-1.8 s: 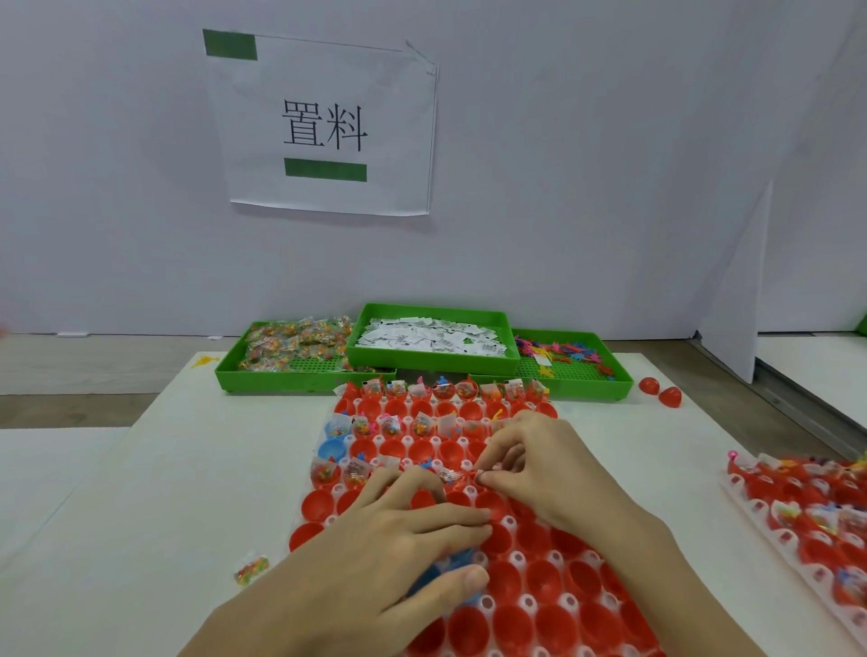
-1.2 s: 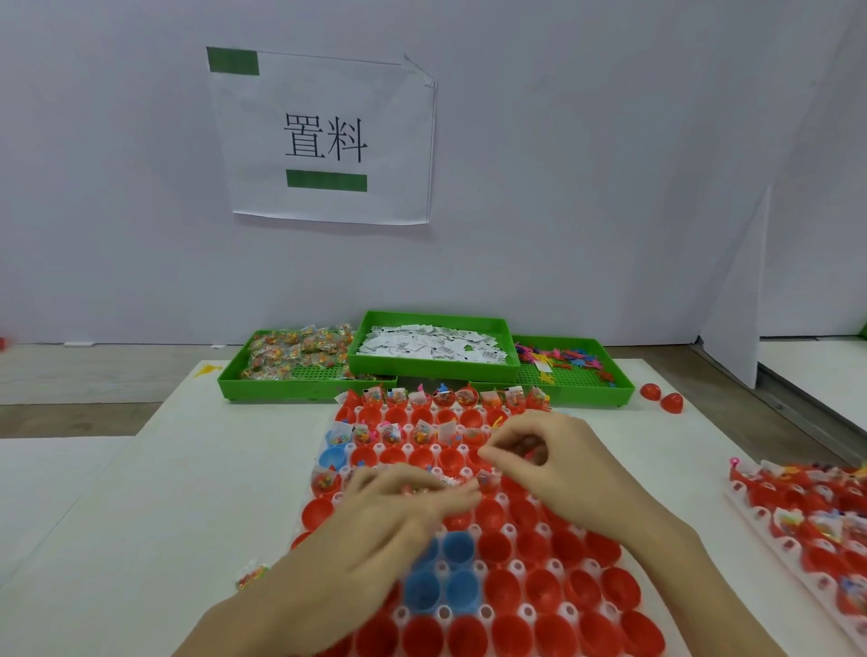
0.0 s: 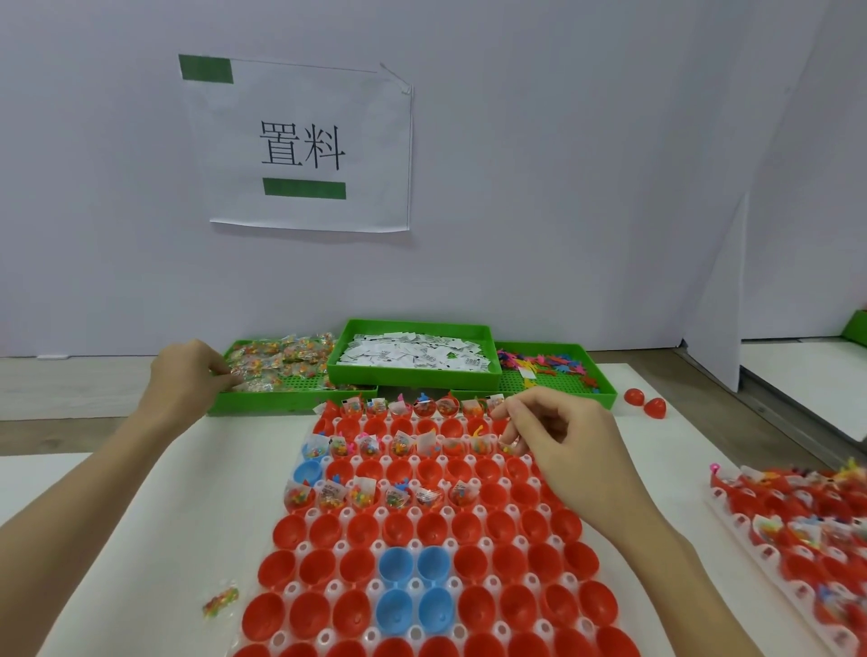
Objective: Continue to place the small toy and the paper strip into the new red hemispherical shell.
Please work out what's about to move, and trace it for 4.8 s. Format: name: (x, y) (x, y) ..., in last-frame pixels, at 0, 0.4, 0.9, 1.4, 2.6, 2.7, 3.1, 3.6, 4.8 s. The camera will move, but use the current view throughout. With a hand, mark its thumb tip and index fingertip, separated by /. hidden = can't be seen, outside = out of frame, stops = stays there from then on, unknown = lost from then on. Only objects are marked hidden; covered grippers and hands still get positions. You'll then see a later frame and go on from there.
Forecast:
clear packet of colorful pieces: (233, 375) (246, 373) (323, 449) (342, 486) (358, 487) (361, 491) (355, 490) (309, 450) (336, 481)
white paper strip: hidden hidden hidden hidden (378, 468) (363, 477) (342, 483) (290, 450) (320, 480)
left hand: (236, 381)/(224, 382) (245, 360)/(243, 364) (325, 469)/(320, 456) (342, 495)/(338, 476) (351, 508)/(355, 490) (352, 515)/(353, 493) (343, 510)/(344, 467) (303, 465)/(303, 441) (330, 500)/(336, 472)
right hand: (511, 403)/(496, 415) (514, 404)/(501, 417) (503, 404)/(486, 398) (440, 353)/(440, 356) (391, 469)/(384, 470) (372, 486)/(365, 485) (388, 485)/(374, 485) (524, 395)/(506, 389) (580, 380)/(583, 373)

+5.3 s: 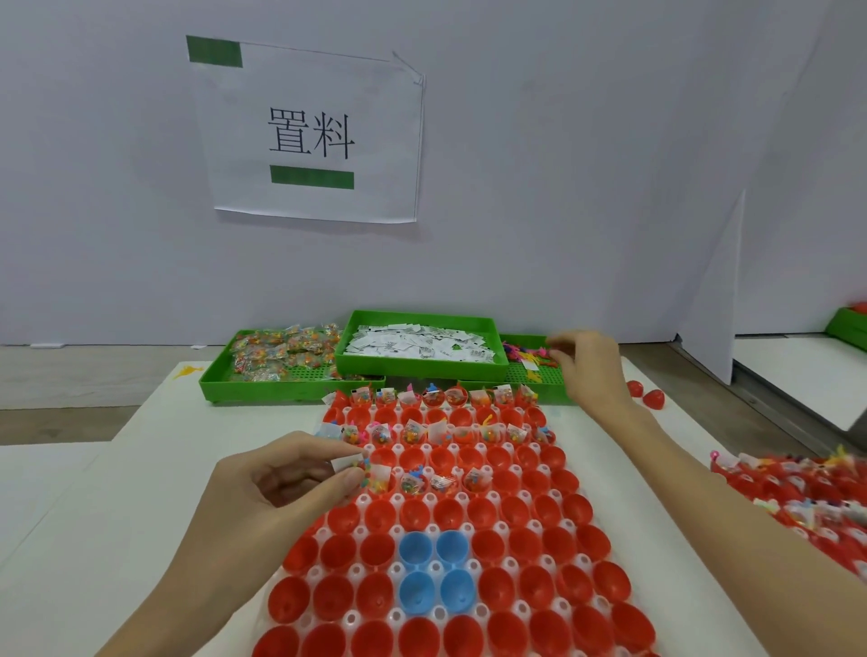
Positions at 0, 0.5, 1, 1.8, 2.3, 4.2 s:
clear packet of colorful pieces: (363, 465) (396, 487) (446, 460) (518, 463) (488, 479) (503, 480)
white paper strip: (347, 463) (381, 483) (442, 453) (508, 451) (495, 472) (508, 476)
small plastic toy: (549, 352) (412, 456) (443, 443) (520, 455) hidden hidden
left hand: (360, 486)/(364, 452) (389, 511)/(386, 472) (456, 470)/(431, 429) (529, 542)/(534, 516) (539, 563)/(526, 527) (471, 476)/(483, 459)
right hand: (556, 351)/(551, 342) (418, 459)/(418, 448) (449, 465)/(439, 431) (514, 451)/(515, 443) (494, 470)/(501, 465) (506, 461)/(501, 443)

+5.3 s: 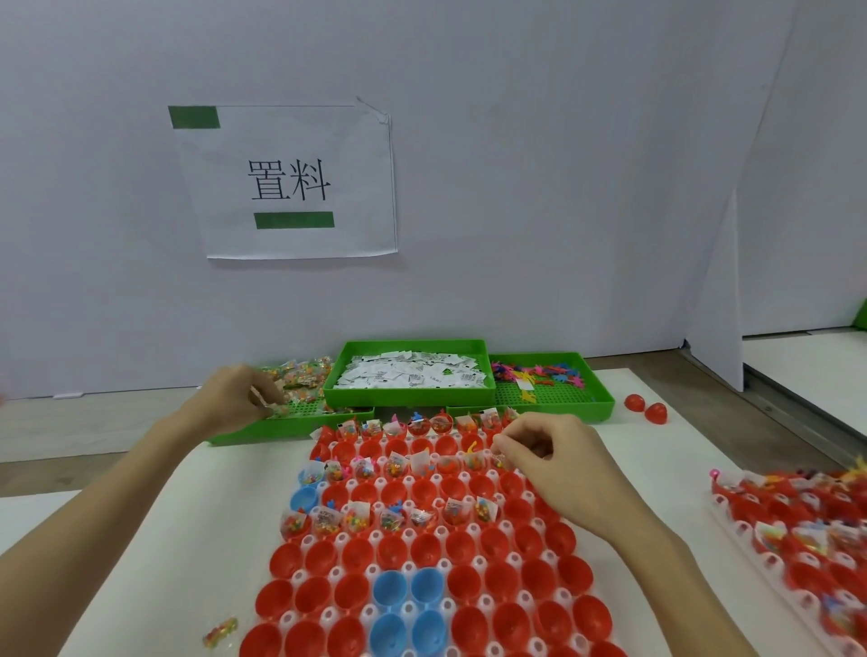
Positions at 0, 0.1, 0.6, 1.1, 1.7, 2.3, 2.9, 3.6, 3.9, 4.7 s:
clear packet of colorful pieces: (278, 405) (278, 400) (255, 389) (273, 408) (314, 477) (310, 484) (299, 494) (289, 485) (300, 493) (309, 497)
white paper strip: hidden hidden hidden hidden hidden hidden (451, 369) (462, 350) (473, 369) (457, 376)
left hand: (263, 412)/(277, 407) (251, 410)/(273, 403) (243, 392)/(259, 379) (277, 409)/(278, 397) (316, 491)/(321, 459) (317, 489)/(320, 470) (316, 499)/(320, 483) (312, 484)/(314, 462) (321, 497)/(325, 484) (328, 501)/(332, 488)
right hand: (495, 436)/(494, 454) (497, 433)/(495, 452) (497, 435)/(493, 454) (503, 425)/(493, 436) (447, 367)/(439, 361) (449, 368)/(450, 367) (448, 368)/(452, 374) (476, 348)/(475, 356) (469, 367)/(484, 368) (456, 381)/(457, 371)

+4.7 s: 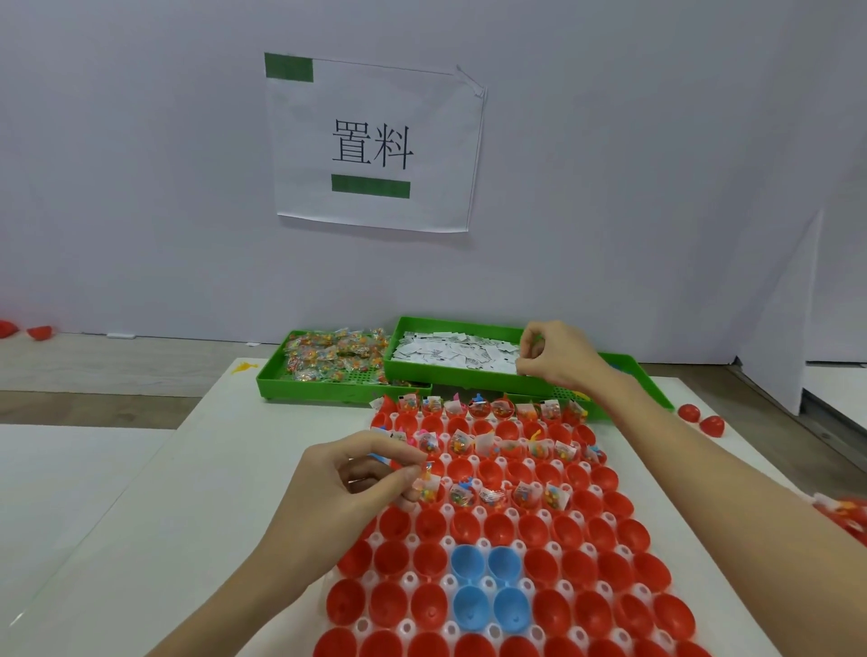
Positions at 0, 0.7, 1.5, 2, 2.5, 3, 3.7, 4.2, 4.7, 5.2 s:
clear packet of colorful pieces: (397, 462) (427, 481) (443, 486) (440, 487) (456, 495) (484, 499) (583, 471) (582, 504) stops
white paper strip: (520, 363) (445, 475) (437, 475) (433, 479) (452, 483) (475, 488) (583, 462) (585, 497) (580, 499) (577, 499)
small red plastic toy: hidden hidden hidden (601, 385) (539, 386) (484, 479) hidden hidden hidden hidden
left hand: (415, 468)/(422, 456) (437, 491)/(436, 463) (441, 494)/(445, 472) (436, 494)/(442, 477) (454, 504)/(459, 470) (480, 510)/(480, 471) (603, 507)/(591, 505) (652, 628)/(633, 545) (642, 622)/(635, 542) (642, 624)/(635, 541)
right hand: (518, 368)/(522, 358) (446, 470)/(447, 468) (588, 363)/(577, 365) (605, 387)/(604, 387) (538, 397)/(536, 386) (489, 484)/(480, 474) (584, 461)/(585, 460) (580, 502)/(586, 498) (583, 496)/(588, 503) (578, 498)/(589, 505)

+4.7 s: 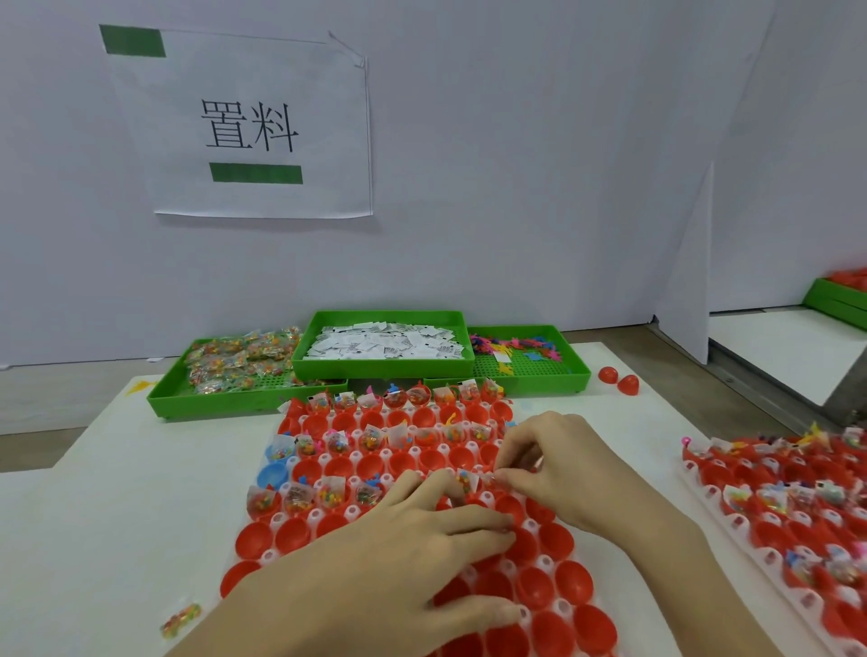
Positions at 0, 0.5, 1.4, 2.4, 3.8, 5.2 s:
clear packet of colorful pieces: hidden hidden hidden hidden (273, 440) (317, 468)
white paper strip: hidden hidden hidden hidden (434, 334) (317, 456)
left hand: (527, 601)/(534, 516) (527, 603)/(534, 515) (237, 382)/(230, 372) (209, 383)/(233, 350) (265, 441)/(264, 432) (311, 475)/(305, 449)
right hand: (492, 475)/(495, 482) (487, 478)/(496, 484) (498, 382)/(485, 435) (491, 390)/(484, 440) (434, 327)/(432, 331) (328, 461)/(318, 457)

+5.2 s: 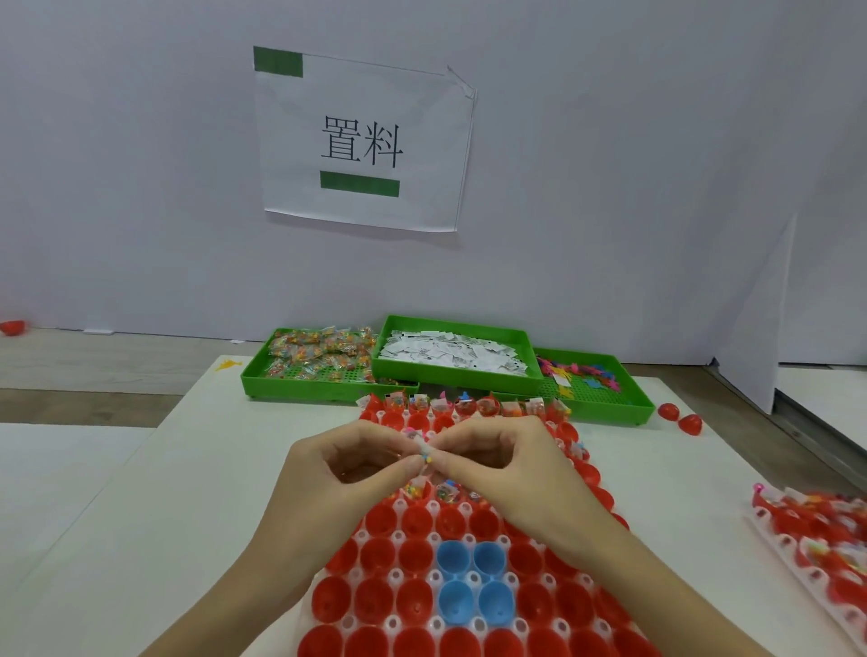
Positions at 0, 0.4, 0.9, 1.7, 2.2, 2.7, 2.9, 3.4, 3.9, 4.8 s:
clear packet of colorful pieces: (425, 459) (425, 456) (427, 460) (456, 485) (491, 501) (609, 476) (607, 498) (601, 501) (603, 505) (611, 501)
white paper strip: (425, 448) (421, 453) (424, 458) (452, 476) (496, 495) (611, 464) (609, 485) (605, 496) stops
small blue plastic toy: hidden hidden hidden (506, 442) (492, 485) (615, 462) (615, 481) (609, 493) (603, 490) (610, 487)
left hand: (422, 464)/(416, 440) (420, 467)/(423, 447) (420, 475)/(424, 456) (447, 493)/(444, 452) (476, 516)/(479, 490) (647, 577)/(629, 524) (671, 586)/(642, 527) (643, 582)/(626, 525) (645, 581)/(617, 527) (444, 386)/(448, 388)
right hand: (434, 455)/(423, 449) (557, 364)/(546, 351) (589, 389)/(596, 390) (505, 442)/(500, 433) (484, 507)/(480, 484) (600, 470)/(604, 462) (598, 490)/(602, 482) (592, 495)/(594, 497) (594, 505)/(596, 495) (593, 422)/(581, 444)

